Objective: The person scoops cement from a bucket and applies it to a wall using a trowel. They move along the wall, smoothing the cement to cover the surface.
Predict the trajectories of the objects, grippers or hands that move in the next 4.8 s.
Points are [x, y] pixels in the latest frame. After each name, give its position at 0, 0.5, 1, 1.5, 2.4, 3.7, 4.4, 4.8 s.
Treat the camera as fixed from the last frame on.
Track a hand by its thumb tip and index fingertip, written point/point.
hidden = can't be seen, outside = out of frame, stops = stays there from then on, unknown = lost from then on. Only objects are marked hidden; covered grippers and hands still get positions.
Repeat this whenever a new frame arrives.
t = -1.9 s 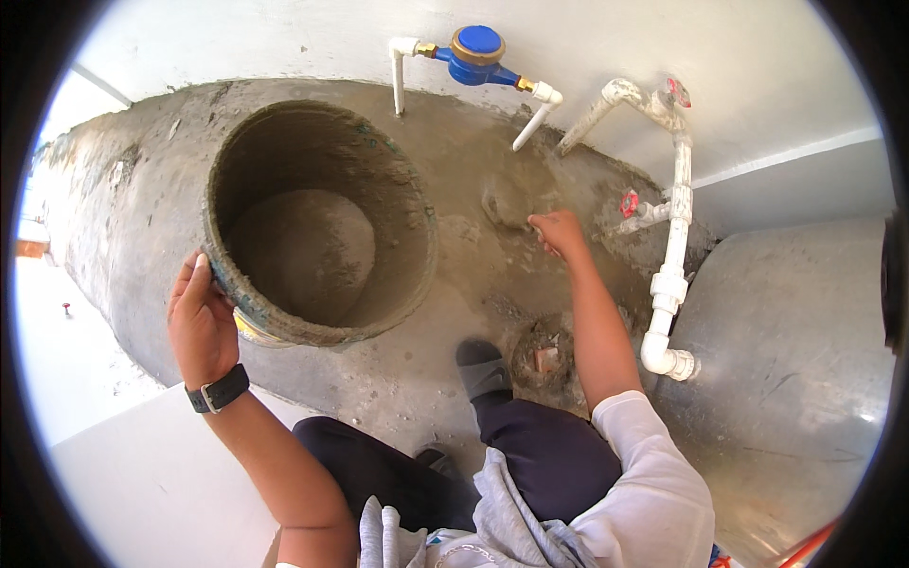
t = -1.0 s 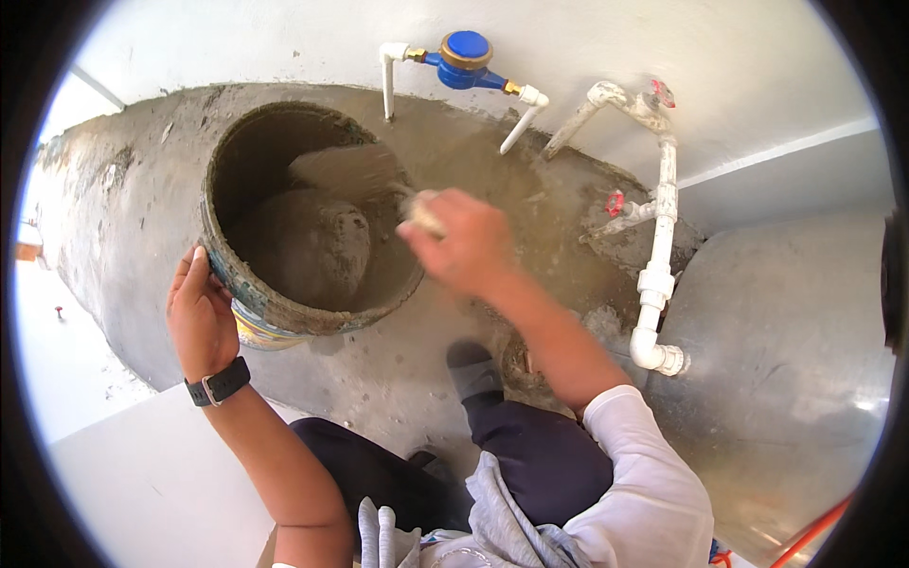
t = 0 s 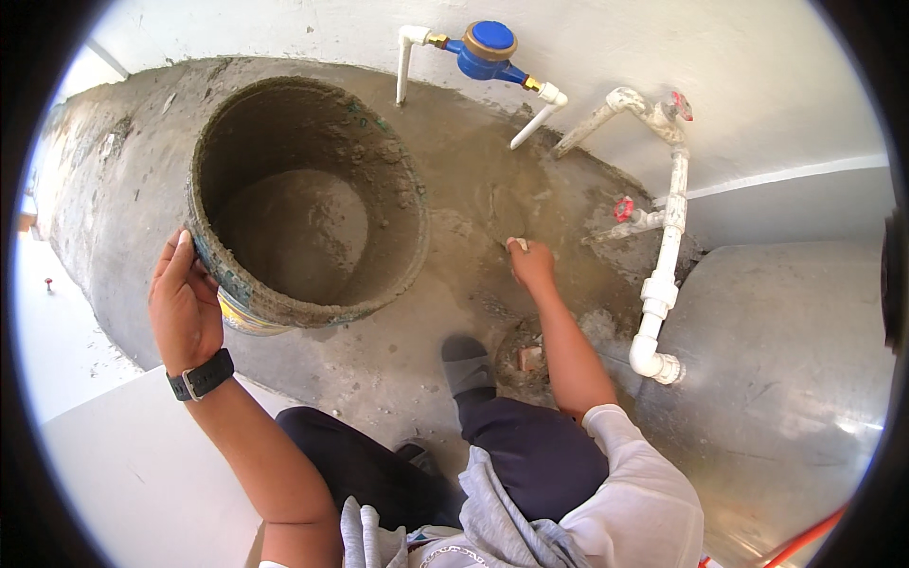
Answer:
cement-coated paint bucket: [307, 206] [304, 203] [307, 202] [307, 202] [290, 210] [278, 214] stops
trowel with pale handle: [504, 227] [489, 198] [489, 190] [472, 165] [496, 206] [490, 190] [503, 179] [512, 205]
left hand: [181, 236]/[196, 220] [178, 234]/[193, 216] [181, 233]/[196, 218] [183, 235]/[199, 217] [159, 253]/[175, 232] [154, 262]/[165, 240] stops
right hand: [510, 240]/[518, 256] [495, 209]/[503, 227] [498, 199]/[502, 212] [471, 190]/[487, 185] [507, 205]/[504, 216] [499, 198]/[502, 216] [514, 184]/[511, 200] [519, 209]/[516, 223]

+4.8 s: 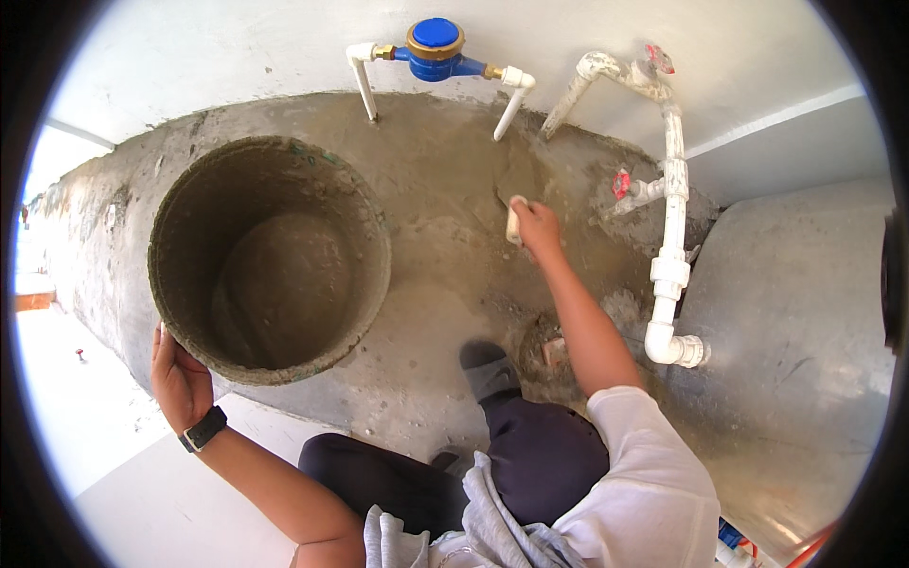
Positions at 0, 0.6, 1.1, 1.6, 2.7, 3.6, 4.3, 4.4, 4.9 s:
trowel with pale handle: [507, 199] [535, 232] [438, 200] [489, 245] [522, 220] [538, 246] [463, 166] [465, 165] [514, 195]
right hand: [515, 202]/[515, 216] [538, 238]/[539, 249] [429, 214]/[444, 221] [491, 257]/[498, 262] [531, 238]/[535, 242] [549, 262]/[552, 266] [458, 180]/[472, 191] [461, 178]/[473, 191] [520, 201]/[525, 218]

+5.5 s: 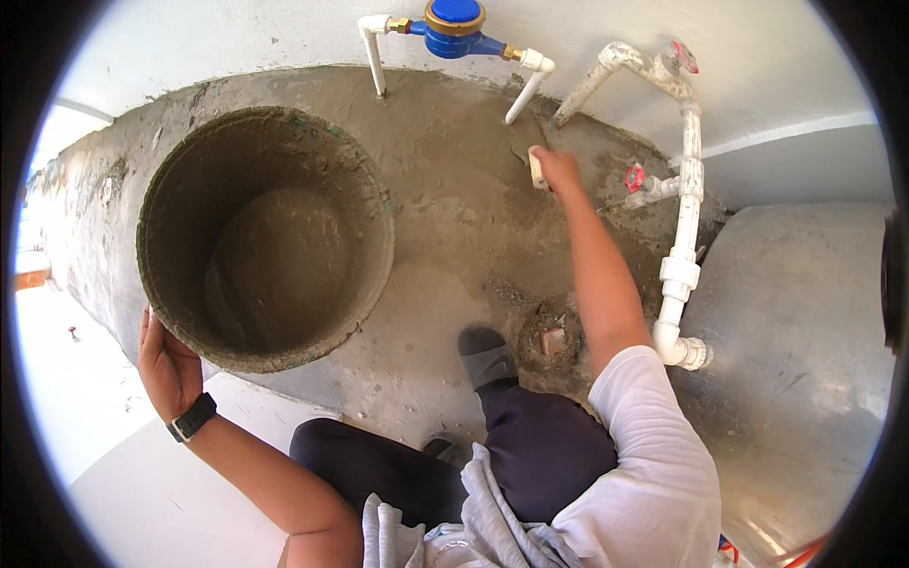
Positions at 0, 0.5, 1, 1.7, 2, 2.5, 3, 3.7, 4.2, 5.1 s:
trowel with pale handle: [527, 148] [536, 203] [536, 226] [467, 221] [501, 250] [555, 214] [553, 231] [467, 155] [456, 135] [414, 155]
left hand: [152, 314]/[159, 288] [154, 313]/[160, 287] [154, 309]/[160, 287] [156, 308]/[162, 284] [155, 310]/[162, 286] [155, 309]/[163, 286] [153, 315]/[163, 292] [138, 315]/[161, 291] [127, 317]/[161, 290] [127, 322]/[161, 293]
right hand: [534, 151]/[535, 168] [546, 216]/[546, 230] [544, 239]/[547, 254] [474, 240]/[486, 243] [512, 265]/[523, 270] [565, 234]/[569, 244] [555, 253]/[562, 261] [473, 172]/[486, 182] [460, 145]/[474, 158] [420, 168]/[437, 170]

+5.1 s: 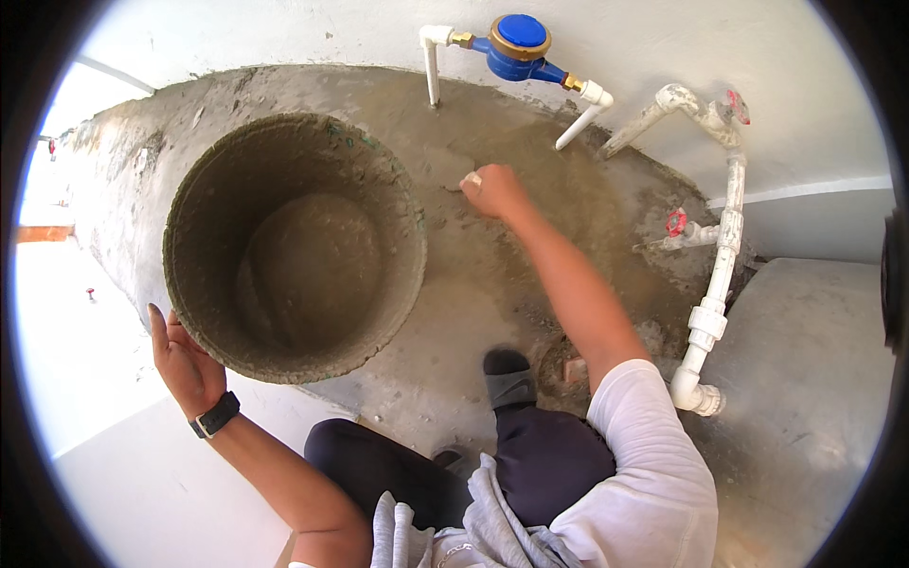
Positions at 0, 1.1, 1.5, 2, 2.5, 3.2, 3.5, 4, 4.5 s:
cement-coated paint bucket: [294, 248] [295, 248] [300, 245] [302, 245] [302, 246] [322, 247] [320, 250] [221, 230] [37, 240]
trowel with pale handle: [460, 170] [491, 181] [513, 180] [460, 207] [536, 249] [613, 352] [716, 337] [771, 147] hidden
left hand: [153, 307]/[192, 283] [156, 309]/[194, 283] [158, 308]/[198, 285] [156, 308]/[197, 280] [157, 309]/[201, 282] [197, 314]/[255, 323] [211, 323]/[282, 326] [134, 314]/[203, 324] unknown
right hand: [465, 184]/[481, 189] [498, 191]/[509, 195] [519, 190]/[531, 204] [470, 225]/[483, 225] [543, 273]/[551, 275] [611, 318]/[611, 344] [711, 346]/[726, 338] [813, 228]/[812, 199] unknown

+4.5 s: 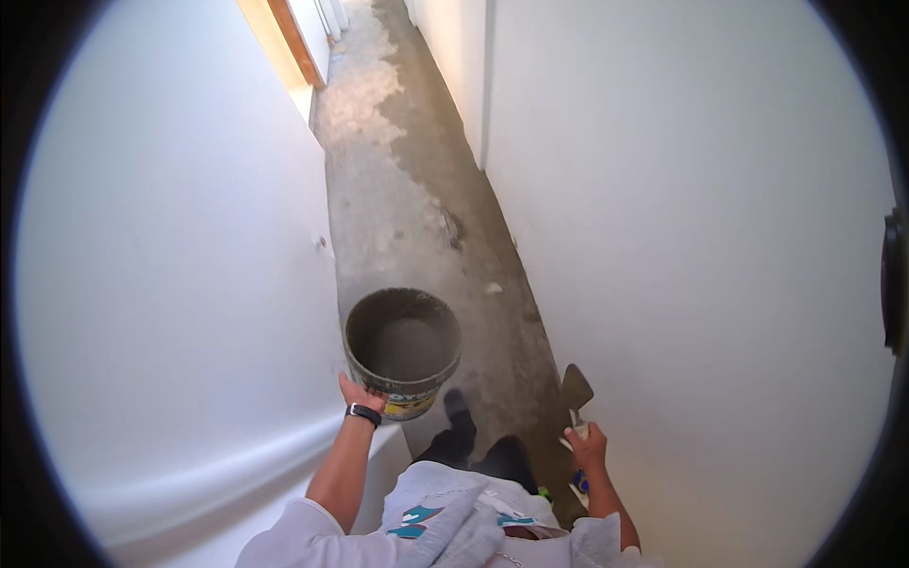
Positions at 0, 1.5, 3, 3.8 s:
cement-coated paint bucket: [402, 352] [326, 60] outside outside
trowel with pale handle: [575, 398] outside outside outside
left hand: [339, 366]/[374, 365] [281, 59]/[303, 76] outside outside
right hand: [571, 426]/[582, 428] outside outside outside

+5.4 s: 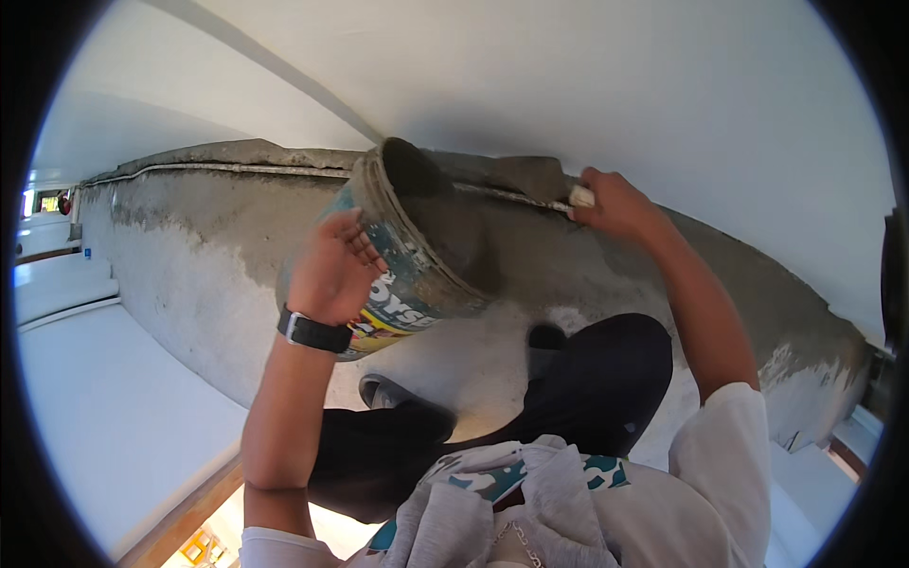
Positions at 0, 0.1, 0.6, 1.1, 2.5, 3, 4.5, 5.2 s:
cement-coated paint bucket: [391, 253] [408, 248] [406, 255] [396, 261] [404, 264] [325, 287] [258, 301] [196, 236]
trowel with pale handle: [540, 182] [517, 182] [526, 238] [436, 230] [525, 251] [488, 246] [498, 197] [344, 178]
left hand: [350, 214]/[371, 219] [345, 201]/[366, 206] [342, 221]/[355, 223] [345, 248]/[358, 245] [305, 258]/[327, 257] [211, 331]/[250, 322] [152, 333]/[190, 320] [148, 229]/[173, 227]
right hand: [579, 211]/[594, 196] [552, 213]/[563, 197] [546, 249]/[557, 242] [442, 255]/[462, 250] [541, 273]/[555, 277] [522, 259]/[534, 261] [511, 206]/[536, 205] [335, 196]/[364, 183]

